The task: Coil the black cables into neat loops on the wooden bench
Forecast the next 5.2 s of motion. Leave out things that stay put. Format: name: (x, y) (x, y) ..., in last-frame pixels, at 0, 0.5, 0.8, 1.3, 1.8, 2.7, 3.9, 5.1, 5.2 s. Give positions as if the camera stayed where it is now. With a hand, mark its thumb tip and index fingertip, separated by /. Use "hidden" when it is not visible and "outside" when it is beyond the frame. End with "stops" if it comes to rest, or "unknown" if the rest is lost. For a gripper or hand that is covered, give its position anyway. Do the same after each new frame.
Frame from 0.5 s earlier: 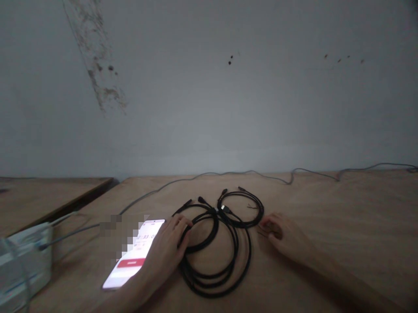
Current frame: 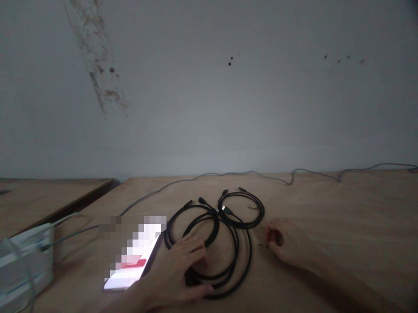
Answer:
thick black coiled cable: (216, 254) (216, 255) (216, 254) (230, 263) (230, 264) (220, 260) (196, 232) stops
black coiled cable: (241, 210) (241, 210) (241, 210) (241, 210) (241, 210) (241, 210) (242, 208) (236, 248) (236, 249)
thin black twist tie: (253, 208) (253, 208) (253, 208) (253, 208) (253, 208) (253, 208) hidden (249, 236) (248, 235)
left hand: (212, 294)/(207, 270) (187, 224)/(192, 230) (195, 231)/(196, 227) (197, 239)/(204, 239) (204, 243)/(205, 235) (195, 242)/(203, 236) (203, 261)/(207, 239) (205, 244)/(208, 233) (205, 245)/(207, 232)
right hand: (275, 242)/(270, 243) (271, 236)/(264, 235) (262, 246)/(248, 234) (256, 246)/(246, 241) (255, 247)/(248, 243) (253, 252)/(242, 248) (251, 226)/(241, 222) (256, 239)/(248, 240) (256, 232)/(252, 233)

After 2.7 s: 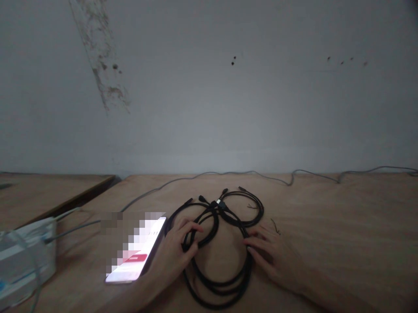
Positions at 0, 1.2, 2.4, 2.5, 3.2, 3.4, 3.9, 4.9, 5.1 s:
thick black coiled cable: (219, 256) (196, 229) stops
black coiled cable: (240, 209) (242, 207) (235, 246) (235, 246) (234, 250) stops
thin black twist tie: (253, 207) hidden (248, 234) stops
left hand: (195, 239)/(202, 233) (203, 258)/(206, 237) (205, 241)/(208, 230) (205, 241)/(207, 230) (206, 243)/(204, 236) (207, 244)/(204, 236) (205, 244)/(200, 239) (196, 238)/(202, 231) (193, 243)/(202, 234)
right hand: (252, 250)/(241, 246) (250, 224)/(240, 221) (254, 237)/(247, 238) (254, 231)/(250, 231) (256, 232)/(254, 235) (257, 224)/(255, 228) (271, 215)/(267, 218) (255, 237)/(250, 239) (255, 237)/(250, 239)

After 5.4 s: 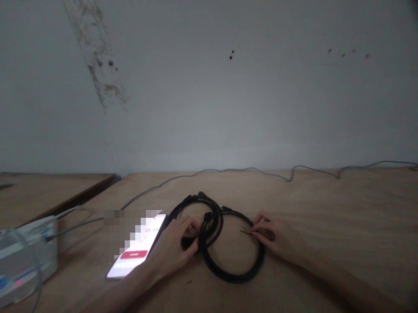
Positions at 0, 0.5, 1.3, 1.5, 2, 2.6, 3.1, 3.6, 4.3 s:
thin black twist tie: hidden hidden (194, 226) (194, 225) (196, 226) (208, 239) (218, 244) (221, 241) (262, 216)
left hand: (197, 238)/(197, 235) (196, 233)/(193, 238) (188, 222)/(187, 228) (188, 218)/(186, 224) (197, 223)/(193, 233) (202, 230)/(196, 242) (206, 237)/(199, 246) (207, 240)/(201, 248) (205, 237)/(203, 242)
right hand: (255, 232)/(251, 235) (255, 232)/(251, 235) (256, 232)/(253, 235) (256, 232)/(253, 235) (255, 232)/(250, 232) (218, 244)/(212, 243) (229, 243)/(228, 247) (236, 241)/(235, 248) (267, 217)/(271, 227)

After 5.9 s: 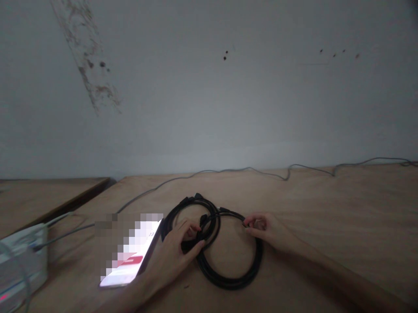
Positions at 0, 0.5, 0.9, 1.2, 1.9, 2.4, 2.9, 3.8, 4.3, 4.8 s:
thin black twist tie: (248, 226) (247, 226) (248, 223) (248, 224) (247, 225) (251, 220) (252, 226) (251, 226) (254, 219) (257, 218)
right hand: (245, 229)/(244, 227) (245, 228)/(245, 224) (248, 227)/(249, 227) (248, 228)/(250, 226) (253, 234)/(242, 231) (252, 222)/(256, 229) (249, 224)/(252, 238) (252, 228)/(254, 234) (253, 221)/(251, 228) (256, 212)/(255, 204)

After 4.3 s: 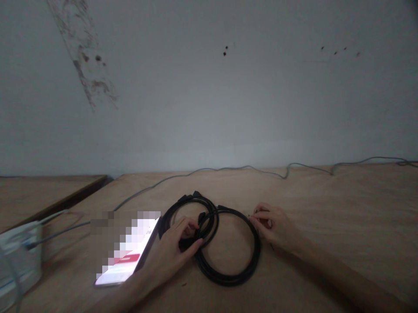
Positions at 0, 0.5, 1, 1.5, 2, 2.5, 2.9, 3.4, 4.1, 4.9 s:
black coiled cable: (228, 246) (227, 246) (228, 240) (228, 243) (228, 242) (229, 242) (230, 245) (222, 249) (209, 237) (206, 234)
thin black twist tie: (252, 217) (255, 216) (262, 211) (263, 215) (269, 215) stops
left hand: (199, 239)/(198, 231) (200, 239)/(198, 231) (200, 240)/(197, 232) (199, 239)/(198, 231) (201, 238)/(199, 229) (201, 239)/(200, 229) (201, 241)/(200, 231) (197, 241)/(197, 227) (183, 225)/(189, 217) (203, 267)/(202, 264)
right hand: (251, 219)/(249, 226) (254, 211)/(253, 202) (266, 197)/(269, 196) (267, 203)/(266, 205) (260, 213)/(256, 210) (253, 234)/(245, 217) (255, 236)/(246, 216) (248, 244)/(242, 241) (248, 234)/(237, 226) (248, 230)/(239, 229)

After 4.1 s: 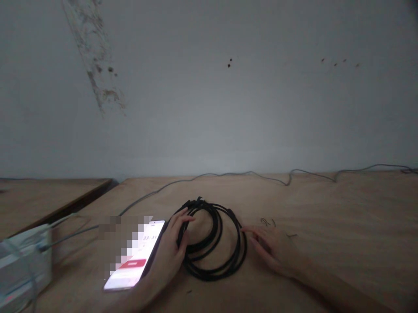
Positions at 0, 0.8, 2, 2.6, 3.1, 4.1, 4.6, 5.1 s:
black coiled cable: (214, 243) (211, 239) (198, 229) (198, 229) (199, 226) (199, 226) (197, 225) (204, 228)
left hand: (189, 230)/(195, 223) (209, 273)/(208, 270) (202, 248)/(199, 250) (202, 252)/(202, 242) (204, 248)/(206, 225) (204, 247)/(202, 246) (198, 237)/(198, 239) (199, 250)/(207, 246)
right hand: (253, 240)/(242, 232) (253, 236)/(244, 235) (255, 231)/(254, 239) (254, 233)/(254, 242) stops

